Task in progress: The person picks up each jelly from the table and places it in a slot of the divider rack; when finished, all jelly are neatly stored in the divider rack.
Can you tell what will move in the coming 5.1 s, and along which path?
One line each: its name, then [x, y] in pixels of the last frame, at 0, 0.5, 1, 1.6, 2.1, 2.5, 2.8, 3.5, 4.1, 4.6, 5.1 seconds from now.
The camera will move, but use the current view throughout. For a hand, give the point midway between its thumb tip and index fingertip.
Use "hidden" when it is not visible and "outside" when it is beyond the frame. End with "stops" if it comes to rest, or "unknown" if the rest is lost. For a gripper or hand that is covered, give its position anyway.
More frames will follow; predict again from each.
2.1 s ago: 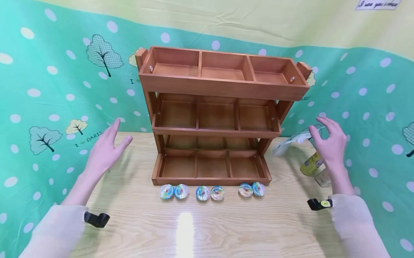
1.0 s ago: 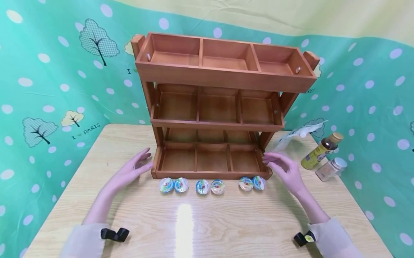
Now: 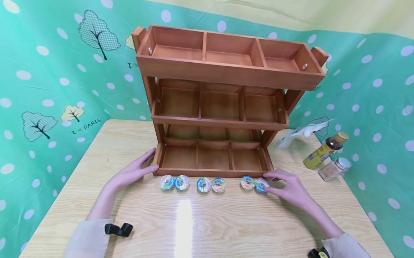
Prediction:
blue-lidded jelly cup: [261, 185] [262, 186] [266, 185] [248, 163] [216, 147] [194, 143] [181, 143] [173, 149] stops
right hand: [263, 185] [259, 187] [263, 186] [244, 164] [213, 149] [189, 144] [176, 143] [167, 149] [166, 150] [186, 144] [212, 156]

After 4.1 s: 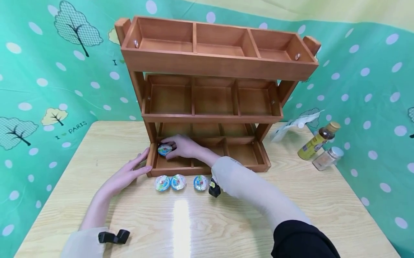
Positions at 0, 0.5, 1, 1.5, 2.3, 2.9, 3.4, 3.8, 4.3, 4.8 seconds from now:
orange jelly cup: [244, 178] [244, 178] [244, 178] [244, 178] [244, 178] [244, 179] [239, 179] [227, 161] [198, 149] [181, 144]
right hand: [159, 150] [180, 143] [207, 153] [232, 170] [248, 179] [241, 182] [235, 182] [222, 164] [192, 151] [174, 145]

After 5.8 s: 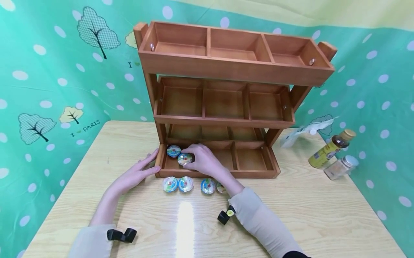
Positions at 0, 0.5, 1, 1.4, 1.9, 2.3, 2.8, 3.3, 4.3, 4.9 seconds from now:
orange jelly cup: [221, 188] [221, 188] [221, 188] [221, 188] [221, 188] [221, 188] [224, 186] [225, 186] [226, 151] [217, 143]
right hand: [179, 160] [179, 160] [181, 159] [189, 159] [208, 171] [216, 183] [219, 189] [220, 189] [219, 152] [212, 144]

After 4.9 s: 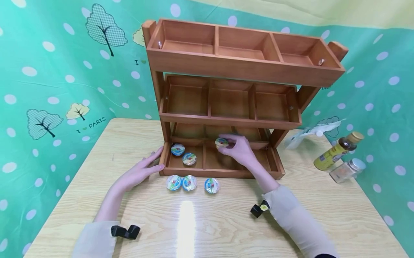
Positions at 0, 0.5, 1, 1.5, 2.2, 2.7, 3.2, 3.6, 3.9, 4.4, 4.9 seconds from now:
orange jelly cup: [222, 143] [215, 146] [213, 149] stops
right hand: [216, 143] [209, 147] [207, 150] [207, 151] [210, 151] [218, 156] [214, 169] [207, 185] [207, 189] [207, 189] [209, 186]

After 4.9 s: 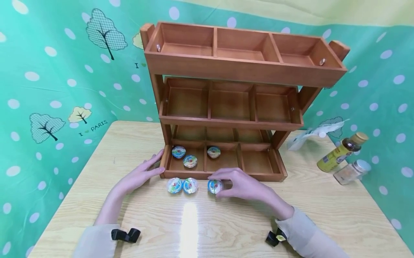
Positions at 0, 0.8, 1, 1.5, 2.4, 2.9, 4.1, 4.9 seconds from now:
blue-lidded jelly cup: [215, 186] [231, 162] [236, 158] [231, 155] [225, 164] [225, 165] hidden [226, 164]
right hand: [210, 189] [227, 165] [230, 159] [226, 158] [220, 165] [222, 164] [192, 165] [183, 187]

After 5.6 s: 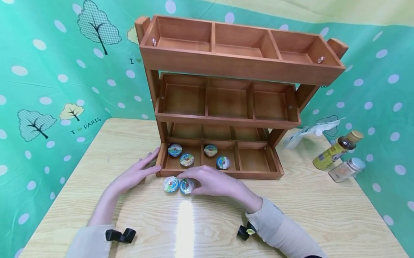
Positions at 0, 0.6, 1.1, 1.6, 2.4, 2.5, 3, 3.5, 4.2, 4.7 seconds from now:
blue-lidded jelly cup: [187, 186] [188, 188] [200, 183] [239, 158] [250, 153] [248, 155] [246, 159] stops
right hand: [180, 188] [181, 188] [194, 184] [233, 159] [246, 153] [245, 154] [242, 159] [242, 158] [225, 148] [174, 170]

